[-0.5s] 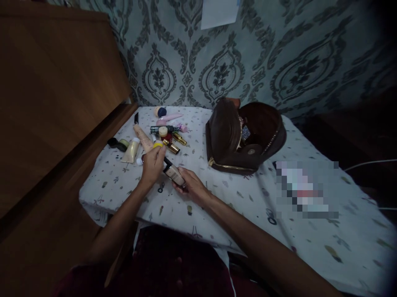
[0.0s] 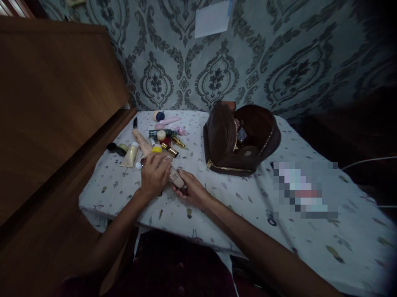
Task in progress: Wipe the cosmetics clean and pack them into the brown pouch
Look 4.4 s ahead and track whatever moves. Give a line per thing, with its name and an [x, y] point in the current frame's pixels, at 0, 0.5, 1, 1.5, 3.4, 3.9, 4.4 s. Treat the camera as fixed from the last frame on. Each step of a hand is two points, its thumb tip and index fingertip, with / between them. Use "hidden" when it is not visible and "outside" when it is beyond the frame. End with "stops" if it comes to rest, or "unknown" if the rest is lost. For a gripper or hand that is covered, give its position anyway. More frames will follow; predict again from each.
beige foundation bottle with black cap: [176, 177] [171, 178] [174, 171] [175, 168] [186, 173] [189, 162] hidden
white wipe: hidden hidden [165, 172] [170, 168] [186, 163] [195, 180] [203, 193]
left hand: [170, 165]/[173, 161] [173, 162]/[168, 173] [154, 147]/[164, 153] [165, 147]/[170, 149] [183, 161]/[192, 151] [189, 174]/[202, 169] [196, 185]/[209, 185]
right hand: [175, 168]/[173, 177] [173, 175]/[173, 183] [180, 167]/[173, 168] [179, 168]/[175, 160] [185, 161]/[180, 164] [191, 158]/[186, 164] unknown

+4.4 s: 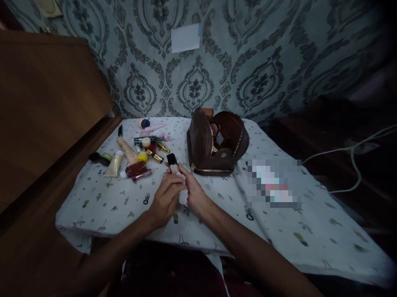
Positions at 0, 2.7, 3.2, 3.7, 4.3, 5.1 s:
white wipe: [183, 196] hidden hidden [172, 191] [171, 192] [167, 200]

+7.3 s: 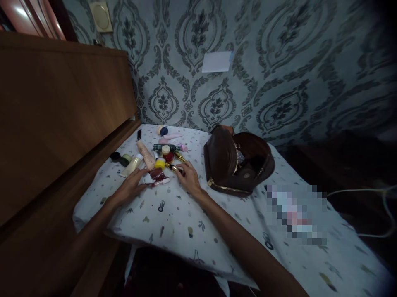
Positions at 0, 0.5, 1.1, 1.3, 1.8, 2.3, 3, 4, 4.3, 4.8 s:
dark red bottle with white cap: [154, 173] [151, 170] [170, 190] [172, 193] [174, 190] [176, 185] [182, 185] [185, 186] [179, 182] [188, 186]
white wipe: hidden hidden [163, 192] [167, 188] [168, 187] [169, 187] [174, 187] [181, 186] [171, 182] [182, 181]
left hand: [149, 184]/[151, 170] [145, 167]/[146, 162] [171, 182]/[166, 184] [176, 176]/[170, 184] [171, 170]/[175, 173] [174, 179]/[177, 173] [178, 196]/[178, 179] [184, 189]/[183, 178] [175, 187]/[175, 178] [184, 187]/[185, 177]
right hand: [176, 171]/[174, 167] [163, 181]/[161, 177] [167, 194]/[165, 187] [168, 197]/[167, 191] [170, 195]/[172, 191] [173, 194]/[172, 182] [186, 182]/[184, 172] [185, 182]/[184, 179] [185, 183]/[183, 176] [189, 179]/[191, 180]

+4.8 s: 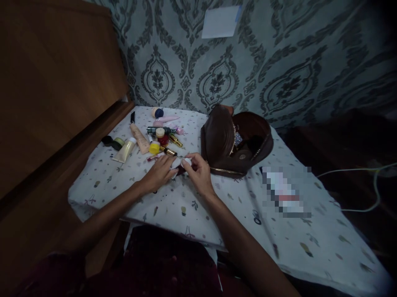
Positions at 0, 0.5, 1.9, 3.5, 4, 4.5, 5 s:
dark red bottle with white cap: [182, 167] [179, 164] [183, 164] [193, 157] [289, 116] [265, 130] [250, 144]
white wipe: [176, 163] [172, 166] [179, 166] hidden [243, 177] [239, 181] [237, 183]
left hand: [177, 169]/[179, 159] [180, 174]/[176, 157] [187, 172]/[188, 161] unknown
right hand: [182, 160]/[184, 161] [183, 160]/[181, 155] [181, 163]/[184, 162] [197, 159]/[196, 157] [304, 109]/[301, 114] [268, 122]/[272, 127] [249, 145]/[254, 143]

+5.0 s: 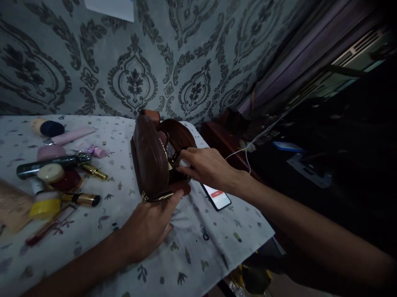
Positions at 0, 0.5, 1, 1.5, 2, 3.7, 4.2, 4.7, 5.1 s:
small white tube with black cap: [38, 186] [38, 186] [38, 186] [38, 186] [38, 186] [38, 186] [26, 191] [13, 197] [63, 210]
white wipe: [179, 221] [179, 222] hidden hidden hidden hidden hidden hidden [23, 235]
left hand: [163, 220]/[182, 191] [163, 220]/[182, 191] [162, 222]/[181, 192] [162, 222]/[181, 192] [163, 222]/[182, 191] [42, 221]/[58, 202] [41, 185]/[29, 181] [11, 193]/outside [35, 235]/[40, 231]
right hand: [179, 167]/[184, 162] [175, 167]/[181, 164] [173, 166]/[179, 163] [173, 166]/[179, 162] [182, 155]/[184, 155] [44, 264]/[55, 261] [59, 256]/[62, 255] [56, 259]/[62, 254] [52, 252]/[55, 233]

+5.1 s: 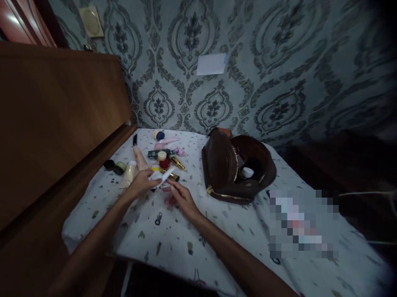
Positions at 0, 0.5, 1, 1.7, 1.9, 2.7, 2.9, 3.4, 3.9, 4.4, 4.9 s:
small white tube with black cap: [166, 175] [171, 177] [166, 194] [177, 187] [183, 185] [177, 202] [175, 201] [187, 202] [178, 200] [187, 203] [180, 200]
white wipe: [155, 177] [169, 194] [166, 191] [162, 186] [168, 186] [161, 195] [168, 198] [185, 208] [166, 198] [184, 211] [170, 199]
left hand: [160, 179]/[158, 180] [174, 183]/[170, 170] unknown
right hand: [168, 186]/[164, 183] [171, 188]/[171, 189] [167, 200]/[166, 200] [182, 184]/[185, 183] [181, 185]/[184, 182] [178, 205]/[179, 198] [189, 209]/[186, 200] [193, 207]/[186, 202] [189, 207]/[186, 203] stops

